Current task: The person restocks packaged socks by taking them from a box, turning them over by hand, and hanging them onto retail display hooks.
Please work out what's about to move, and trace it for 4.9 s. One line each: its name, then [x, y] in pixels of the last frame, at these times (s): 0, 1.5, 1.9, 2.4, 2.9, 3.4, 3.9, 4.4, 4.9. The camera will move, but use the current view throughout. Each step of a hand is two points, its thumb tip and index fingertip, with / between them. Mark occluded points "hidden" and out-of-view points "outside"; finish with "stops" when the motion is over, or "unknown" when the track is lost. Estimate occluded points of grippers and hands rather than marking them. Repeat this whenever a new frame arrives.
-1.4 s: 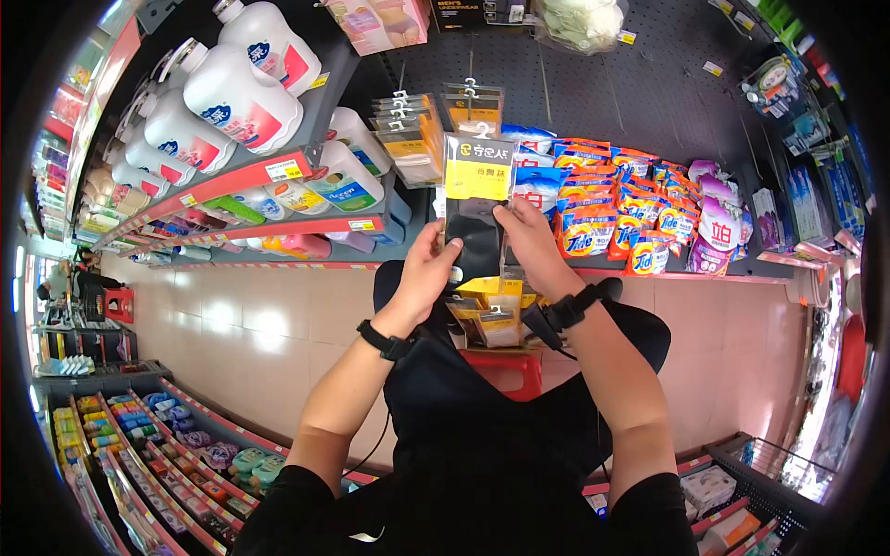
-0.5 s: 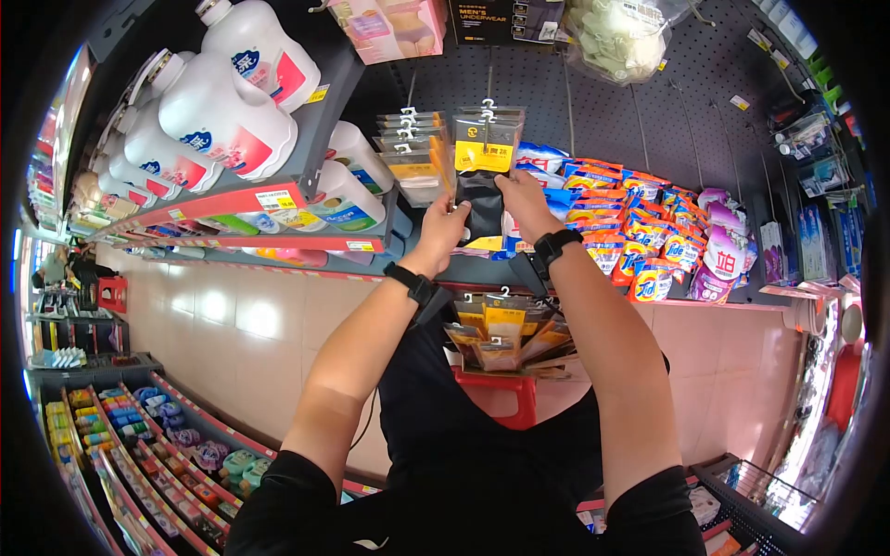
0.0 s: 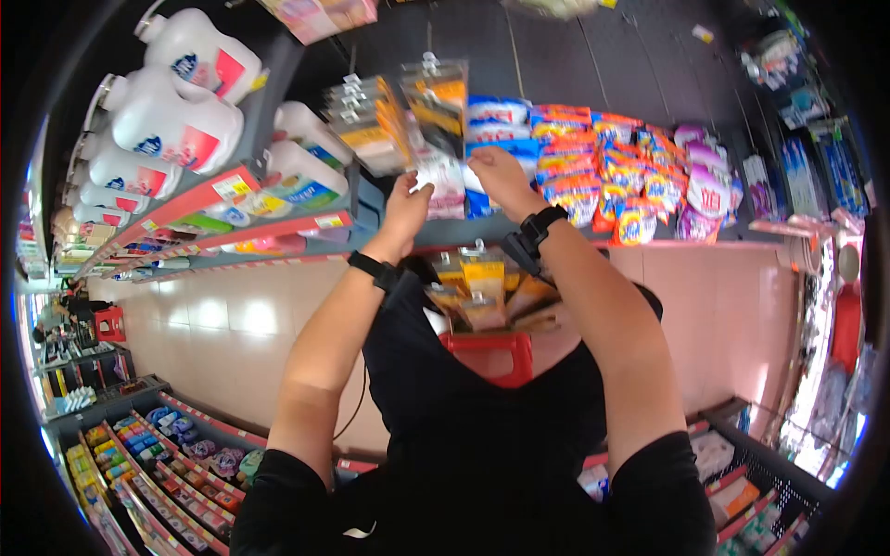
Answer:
white socks in yellow packet: [484, 311] [494, 332] [476, 361] [476, 373] [490, 355] [443, 306] [366, 208] [370, 179] [378, 155]
left hand: [430, 185]/[416, 172] [456, 341]/[429, 284] [465, 399]/[471, 371] [462, 410]/[468, 380] [470, 434]/[479, 407] [436, 368]/[435, 356] [375, 256]/[379, 251] [374, 224]/[379, 219] [381, 211]/[370, 201]
right hand: [469, 161]/[473, 153] [514, 348]/[508, 334] [497, 390]/[492, 372] [495, 402]/[492, 385] [509, 375]/[502, 359] [467, 311]/[460, 300] [373, 205]/[373, 202] [378, 177]/[381, 176] [389, 160]/[395, 162]

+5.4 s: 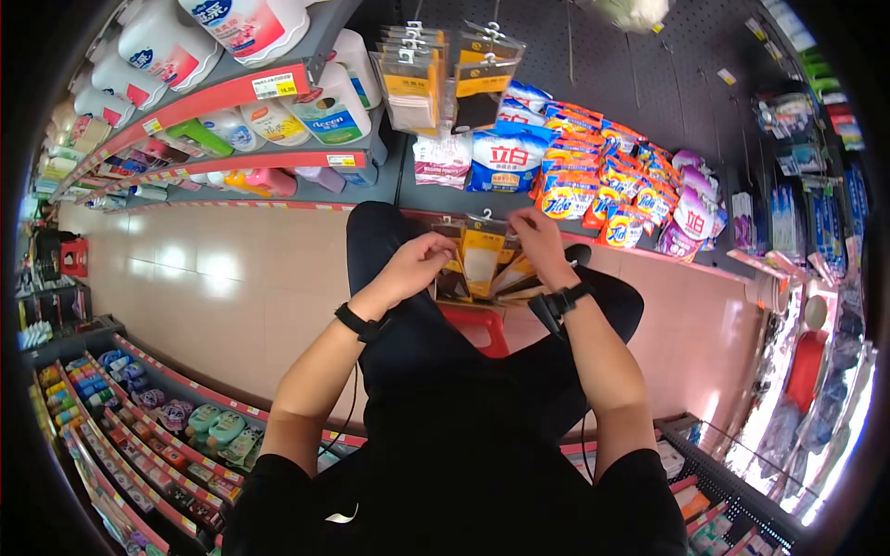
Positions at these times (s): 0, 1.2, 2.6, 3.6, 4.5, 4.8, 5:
pale green socks in yellow packet: [517, 270] [555, 305] [533, 326] [522, 303] [472, 242] [416, 162] [394, 141]
left hand: [449, 254]/[454, 249] [481, 311]/[481, 288] [486, 387]/[490, 374] [483, 355]/[489, 347] [447, 282]/[445, 276] [411, 205]/[410, 205] [397, 182]/[397, 184]
right hand: [512, 219]/[510, 221] [579, 288]/[576, 284] [552, 288]/[537, 277] [519, 303]/[508, 284] [484, 253]/[479, 233] [439, 174]/[438, 165] [419, 147]/[420, 141]

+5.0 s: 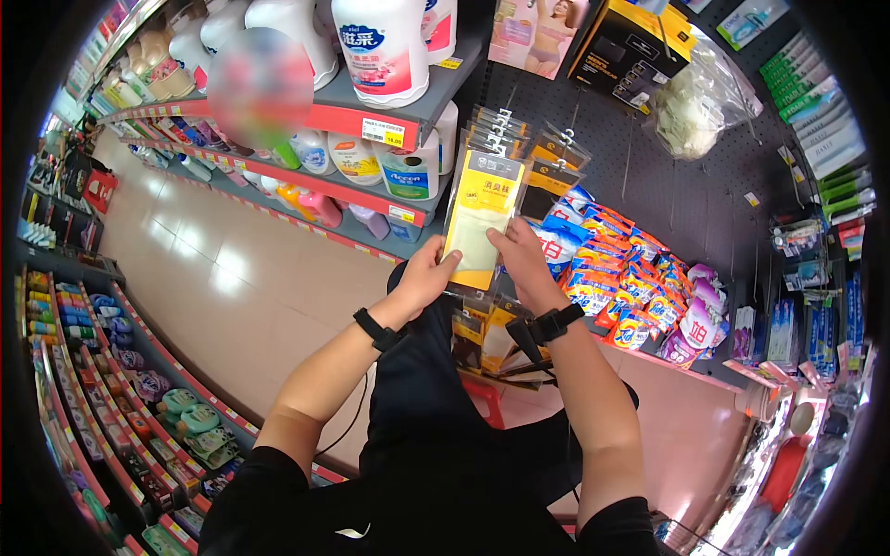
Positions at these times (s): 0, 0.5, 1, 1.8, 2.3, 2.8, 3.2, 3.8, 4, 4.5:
pale green socks in yellow packet: [481, 222] [479, 200] [483, 187] stops
white socks in yellow packet: hidden hidden hidden [551, 376] [545, 373] [561, 381] [558, 391] [542, 383] [541, 379] [532, 353]
left hand: [459, 253]/[457, 254] [462, 229]/[461, 230] [464, 255]/[458, 236] [499, 381]/[503, 372] [493, 389]/[498, 386] [500, 389]/[508, 385] [525, 423]/[534, 396] [511, 443]/[522, 426] [508, 437]/[518, 420] [504, 409]/[511, 396]
right hand: [489, 229]/[489, 223] [484, 208]/[484, 203] [488, 215]/[493, 207] [573, 384]/[575, 377] [573, 367]/[579, 360] [570, 373]/[575, 364] [620, 356]/[611, 343] [571, 383]/[563, 368] [568, 378]/[556, 365] [552, 358]/[544, 345]

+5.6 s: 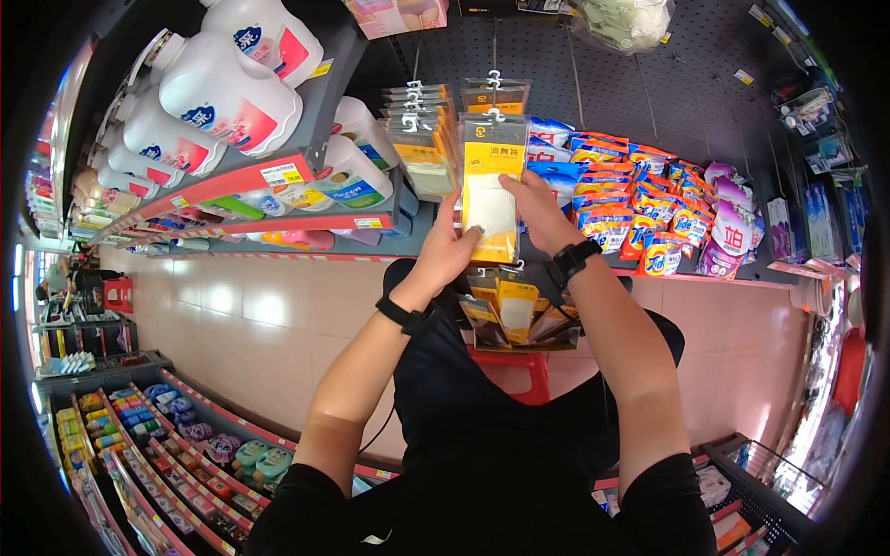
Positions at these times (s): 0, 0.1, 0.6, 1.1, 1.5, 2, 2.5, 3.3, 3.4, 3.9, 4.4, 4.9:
white socks in yellow packet: [491, 192] [491, 181] [495, 133] stops
black socks in yellow packet: hidden hidden hidden hidden hidden [486, 324] [485, 332] [546, 362] [542, 367] [527, 351] [500, 268] [489, 207]
left hand: [478, 230]/[461, 190] [483, 223]/[463, 183] [492, 289]/[494, 270] [491, 352]/[499, 341] [494, 371]/[503, 361] [460, 375]/[469, 367] [448, 375]/[457, 366] [507, 422]/[514, 394] [507, 433]/[520, 398] [505, 410]/[506, 397] [481, 317]/[479, 307] [480, 252]/[479, 252]
right hand: [501, 178]/[493, 173] [500, 168]/[490, 162] [509, 157]/[514, 152] [584, 302]/[582, 299] [556, 303]/[560, 283] [498, 317]/[503, 298] [493, 321]/[499, 318] [588, 321]/[573, 316] [582, 322]/[567, 317] [556, 322]/[545, 316] [518, 261]/[515, 247] [508, 197]/[504, 195]

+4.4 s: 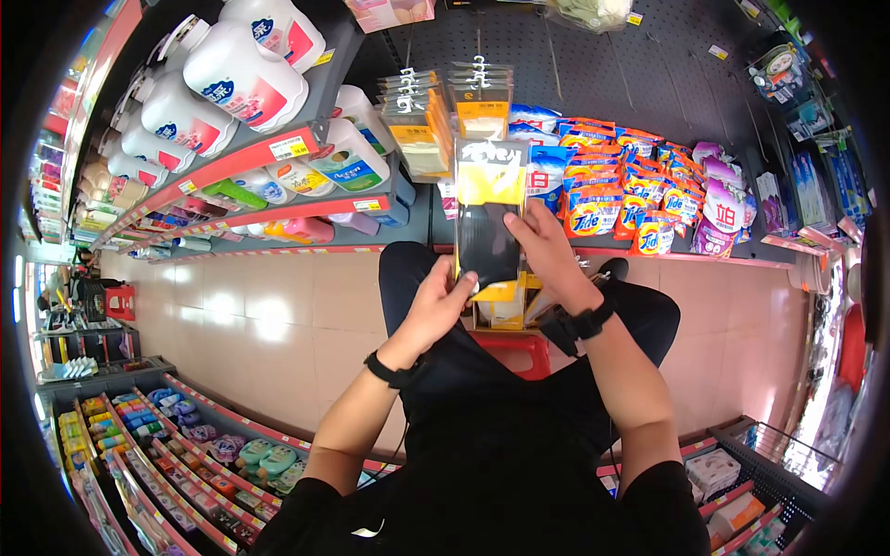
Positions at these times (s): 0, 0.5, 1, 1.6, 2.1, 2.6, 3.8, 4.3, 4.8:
black socks in yellow packet: [489, 220] [478, 168] [479, 125] [486, 121] [486, 121] [486, 121] [486, 121] hidden hidden
white socks in yellow packet: [514, 282] [514, 282] [514, 282] [514, 282] [507, 302] [538, 308] [481, 181] [476, 141] [485, 134]
left hand: [476, 276]/[474, 269] [473, 218]/[472, 220] [475, 228]/[471, 211] [492, 300]/[497, 290] [475, 331]/[482, 320] [503, 349]/[500, 310] [475, 223]/[473, 214] [476, 229]/[464, 210] [510, 303]/[513, 292]
right hand: [508, 221]/[505, 210] [496, 166]/[493, 166] [491, 133]/[493, 131] [533, 281]/[530, 262] [520, 288]/[523, 275] [571, 249]/[568, 239] [499, 159]/[495, 154] [492, 142]/[490, 143] [586, 274]/[590, 260]

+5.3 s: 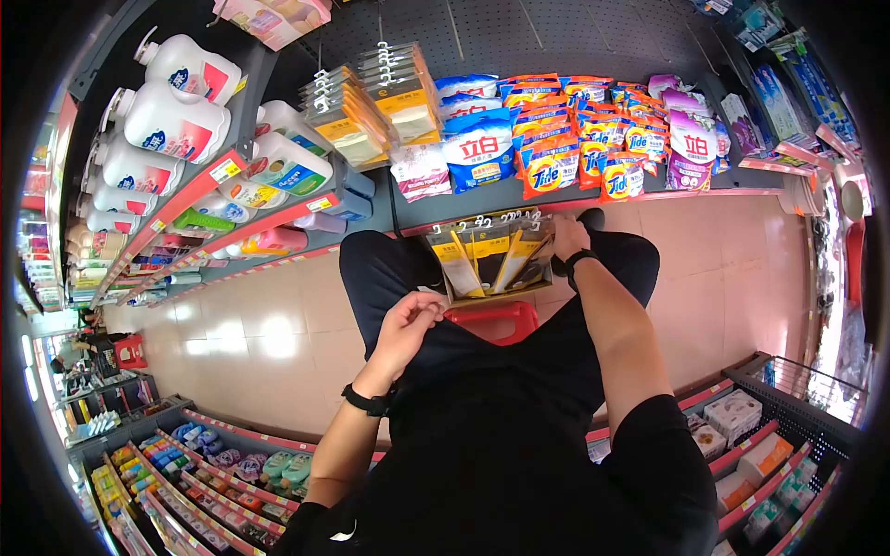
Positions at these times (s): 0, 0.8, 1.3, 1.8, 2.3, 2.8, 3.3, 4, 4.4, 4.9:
black socks in yellow packet: hidden [486, 270] [437, 271] [417, 248] [400, 187] [402, 157] [413, 143] [407, 120] stops
left hand: [436, 307]/[444, 300] [447, 302]/[426, 264] [444, 335]/[447, 313] [428, 311]/[434, 292] [403, 239]/[400, 226] [408, 204]/[404, 195] [412, 184]/[408, 172] [424, 267]/[428, 254] [435, 295]/[443, 285] [424, 304]/[429, 295]
right hand: [558, 232]/[559, 223] [513, 213]/[509, 202] [470, 231]/[452, 228] [442, 224]/[431, 217] [414, 162]/[414, 160] [415, 134]/[411, 130] [417, 119]/[414, 118] [464, 159]/[465, 159] [510, 260]/[512, 257] [452, 257]/[447, 230]

